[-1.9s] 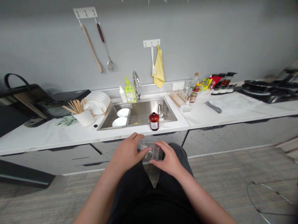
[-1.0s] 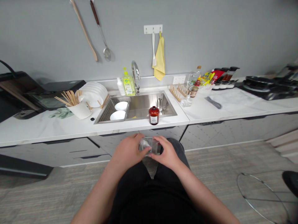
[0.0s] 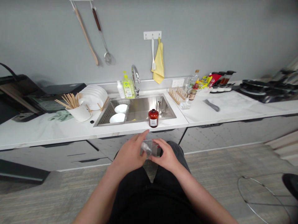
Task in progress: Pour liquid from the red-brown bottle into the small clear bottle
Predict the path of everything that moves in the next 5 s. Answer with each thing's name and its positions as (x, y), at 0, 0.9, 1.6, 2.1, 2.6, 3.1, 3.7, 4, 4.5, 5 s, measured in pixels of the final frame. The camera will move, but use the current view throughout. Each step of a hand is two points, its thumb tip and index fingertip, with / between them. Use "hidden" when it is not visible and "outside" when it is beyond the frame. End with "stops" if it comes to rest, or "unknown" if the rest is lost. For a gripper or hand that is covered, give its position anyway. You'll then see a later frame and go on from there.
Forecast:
small clear square bottle: (185, 104) (185, 104) (185, 104) (185, 104) (185, 104) (185, 104) (186, 104) (184, 109) (174, 139) (156, 147)
small clear square bottle: (151, 149) (151, 148) (149, 147) (109, 127) (93, 125) (76, 123) stops
white pump cap with tube: hidden hidden hidden hidden hidden hidden hidden (184, 105) (174, 131) (156, 140)
left hand: (143, 149)/(148, 132) (146, 148)/(147, 143) (145, 146)/(148, 138) (111, 126)/(103, 122) unknown
right hand: (149, 156)/(150, 141) (150, 156)/(151, 140) (152, 152)/(150, 137) (136, 136)/(137, 125) (155, 141)/(154, 137) (182, 111)/(187, 110) (181, 105)/(190, 103) (180, 110)/(186, 108) (172, 141)/(175, 132) (152, 156)/(157, 139)

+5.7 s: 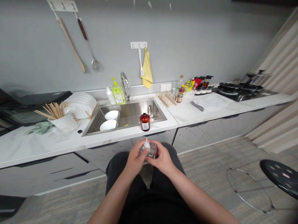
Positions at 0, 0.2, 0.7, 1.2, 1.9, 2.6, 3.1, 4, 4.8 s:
white pump cap with tube: (147, 144) (145, 147) (145, 147) (145, 146) (144, 148) (145, 146) (145, 148) (143, 146) (140, 145)
left hand: (149, 148)/(150, 143) (151, 149)/(146, 147) (149, 150)/(143, 138) (148, 151)/(144, 137) (147, 153)/(144, 138) (148, 152)/(144, 138) (147, 153)/(145, 139) (144, 149)/(144, 142) (142, 147)/(141, 143)

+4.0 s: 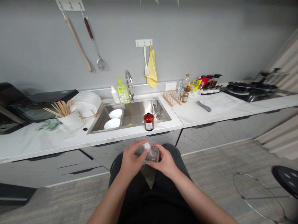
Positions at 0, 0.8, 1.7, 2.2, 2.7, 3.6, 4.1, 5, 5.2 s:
small clear square bottle: (151, 155) (151, 155) (151, 153) (151, 153) (152, 153) (151, 152) (151, 152) (148, 147) (147, 144)
white pump cap with tube: (147, 146) (144, 146) (145, 145) (145, 145) (146, 145) (143, 144) (140, 143) (85, 139) (73, 136)
left hand: (148, 149)/(148, 142) (145, 148)/(145, 143) (145, 147)/(145, 142) (146, 147)/(146, 142) (146, 147)/(146, 143) (143, 145)/(142, 140) (142, 144)/(140, 140) (85, 138)/(81, 140) (76, 137)/(69, 139)
right hand: (148, 162)/(151, 147) (147, 163)/(150, 147) (147, 162)/(150, 147) (148, 161)/(150, 147) (148, 161)/(150, 147) (148, 160)/(150, 147) (148, 160)/(151, 146) (145, 153)/(148, 142) (145, 149)/(148, 139)

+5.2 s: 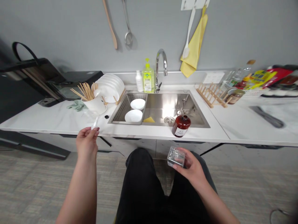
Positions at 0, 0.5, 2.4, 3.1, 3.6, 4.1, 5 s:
red-brown bottle: (181, 126) (181, 126) (181, 125) (182, 108) (173, 101) (171, 102) (171, 103)
small clear square bottle: (176, 157) (177, 156) (156, 164) (158, 108) (161, 95) (161, 99) (160, 99)
white pump cap with tube: (95, 126) (98, 121) (103, 119) stops
left hand: (97, 129)/(91, 129) (101, 122)/(96, 123) (160, 177)/(150, 154) (162, 113)/(155, 102) (163, 99)/(159, 92) (162, 103)/(159, 94) (162, 103)/(160, 94)
right hand: (173, 165)/(177, 150) (174, 162)/(178, 149) (176, 137)/(193, 116) (179, 113)/(181, 100) (169, 105)/(172, 96) (168, 108)/(170, 98) (169, 109)/(169, 100)

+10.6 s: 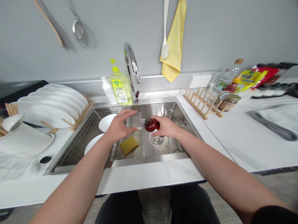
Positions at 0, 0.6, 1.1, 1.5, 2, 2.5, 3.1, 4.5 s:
small clear square bottle: (134, 121) (134, 120) (133, 121) (134, 120) (135, 119) (135, 117) (136, 115) (140, 110)
left hand: (139, 128)/(138, 113) (139, 128)/(138, 112) (138, 128)/(138, 112) (138, 127)/(138, 111) (139, 126)/(139, 110) (140, 124)/(140, 108) (142, 123)/(142, 107) (143, 119)/(148, 102)

